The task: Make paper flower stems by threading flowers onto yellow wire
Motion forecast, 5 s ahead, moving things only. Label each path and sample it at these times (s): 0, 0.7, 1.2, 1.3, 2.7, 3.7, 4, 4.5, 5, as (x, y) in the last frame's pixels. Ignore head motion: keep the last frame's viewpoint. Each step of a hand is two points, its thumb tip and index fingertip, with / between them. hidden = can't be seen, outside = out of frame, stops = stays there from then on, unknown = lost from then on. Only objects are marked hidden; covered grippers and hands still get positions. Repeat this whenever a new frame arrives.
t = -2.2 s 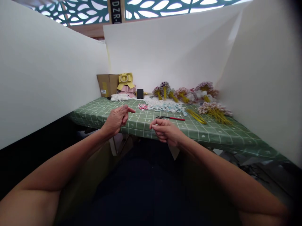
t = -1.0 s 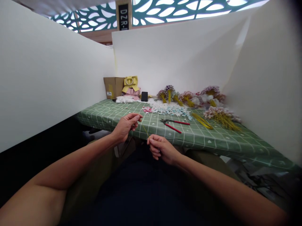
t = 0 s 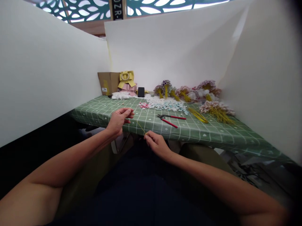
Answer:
red-handled pliers: (168, 119) (168, 119) (168, 119) (168, 119) (167, 119) (165, 123) (159, 123) (156, 129) (155, 129)
yellow wire stem with white flower: (139, 124) (140, 129) (139, 128) (139, 129) (130, 134) (133, 129) (130, 133) (133, 126) (132, 127)
left hand: (131, 110)/(133, 111) (137, 116)/(136, 119) (135, 113)/(134, 117) (136, 114)/(134, 117) (142, 122)/(139, 125) (142, 123)/(142, 125) (140, 119)/(141, 121) (141, 119)/(143, 119) (141, 119)/(144, 119)
right hand: (146, 136)/(147, 142) (144, 140)/(145, 144) (146, 139)/(146, 140) (143, 143)/(143, 143) (165, 125)/(169, 116) (164, 128)/(168, 125) (160, 129)/(157, 127) (154, 138)/(156, 135) (154, 137)/(158, 137)

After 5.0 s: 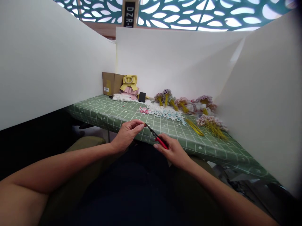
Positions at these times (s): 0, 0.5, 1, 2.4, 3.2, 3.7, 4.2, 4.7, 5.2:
yellow wire stem with white flower: (134, 132) (131, 139) (132, 139) (133, 133) (134, 130) (132, 130) (132, 137) stops
left hand: (144, 125)/(146, 125) (146, 126)/(143, 127) (145, 125)/(143, 127) (144, 124)/(145, 128) (144, 127)/(145, 128) (143, 126)/(144, 128) (145, 125)/(145, 128) (146, 128)/(145, 132) (146, 130)/(144, 134)
right hand: (154, 145)/(157, 145) (160, 142)/(159, 135) (155, 143)/(157, 138) (158, 142)/(161, 135) (155, 144)/(158, 146) (152, 145)/(156, 150) (159, 143)/(161, 135) (164, 139)/(164, 130) (165, 140)/(164, 131)

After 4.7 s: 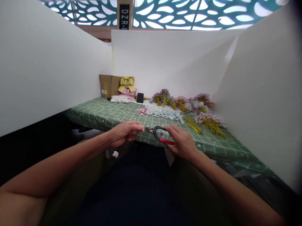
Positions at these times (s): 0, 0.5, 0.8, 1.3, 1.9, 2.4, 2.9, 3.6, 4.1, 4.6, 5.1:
yellow wire stem with white flower: (129, 139) (129, 140) (130, 140) (131, 141) (129, 129) (132, 132) (132, 151) (133, 143) (133, 138) (131, 135) (132, 142)
left hand: (144, 128)/(143, 132) (144, 130)/(142, 134) (143, 131)/(142, 135) (144, 132)/(142, 135) (140, 125)/(139, 127) (143, 126)/(143, 130) (145, 135)/(142, 138) (146, 130)/(143, 135) stops
right hand: (163, 139)/(162, 129) (164, 139)/(162, 130) (163, 139)/(162, 130) (164, 141)/(162, 133) (151, 146)/(153, 145) (151, 145)/(155, 140) (155, 148)/(156, 135) (153, 147)/(154, 134) (153, 146)/(154, 138) (156, 138)/(156, 142) (154, 142)/(156, 142)

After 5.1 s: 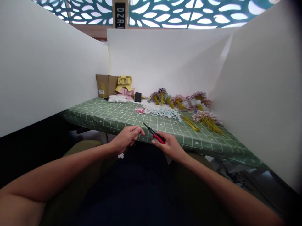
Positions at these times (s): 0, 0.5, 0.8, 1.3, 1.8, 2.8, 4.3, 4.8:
red-handled pliers: (155, 134) (154, 135) (155, 134) (155, 134) (155, 135) (163, 124) (164, 126) (166, 124)
yellow wire stem with white flower: (130, 142) (131, 136) (130, 135) (129, 135) (126, 135) (126, 130) (126, 135) (125, 133)
left hand: (142, 128)/(143, 135) (141, 128)/(143, 136) (140, 128)/(141, 134) (139, 128)/(140, 133) (139, 128)/(140, 131) (136, 125)/(137, 130) (138, 127)/(138, 129) (137, 125)/(137, 127)
right hand: (152, 141)/(154, 141) (151, 142)/(154, 142) (151, 141)/(153, 141) (152, 139)/(153, 142) (151, 140)/(153, 143) (162, 129)/(163, 134) (161, 130)/(166, 135) (163, 129)/(162, 133)

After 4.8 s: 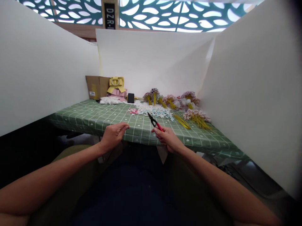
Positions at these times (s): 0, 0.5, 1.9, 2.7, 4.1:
yellow wire stem with white flower: (117, 136) (117, 137) (118, 141) (116, 141) (135, 129)
left hand: (128, 127)/(129, 128) (129, 127)/(130, 131) (131, 128)/(132, 133) (126, 125)/(127, 128) (125, 120)/(126, 125)
right hand: (154, 129)/(154, 133) (152, 132)/(157, 137) (155, 129)/(158, 134) (156, 127)/(160, 132) (149, 137)/(148, 142)

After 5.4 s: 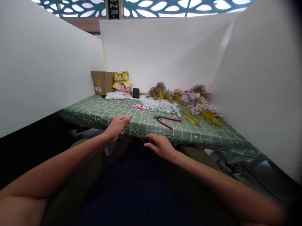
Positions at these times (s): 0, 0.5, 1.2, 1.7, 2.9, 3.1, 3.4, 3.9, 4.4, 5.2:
yellow wire stem with white flower: (137, 134) (141, 130) (215, 111) (211, 112) hidden hidden hidden hidden hidden hidden
left hand: (133, 116)/(129, 123) (134, 116)/(133, 121) (130, 115)/(132, 116) (132, 120)/(132, 120) (134, 124)/(133, 123) stops
right hand: (146, 144)/(146, 141) (150, 139)/(151, 145) (214, 112)/(210, 112) (213, 117)/(214, 116) (199, 123)/(197, 123) (199, 122)/(198, 123) stops

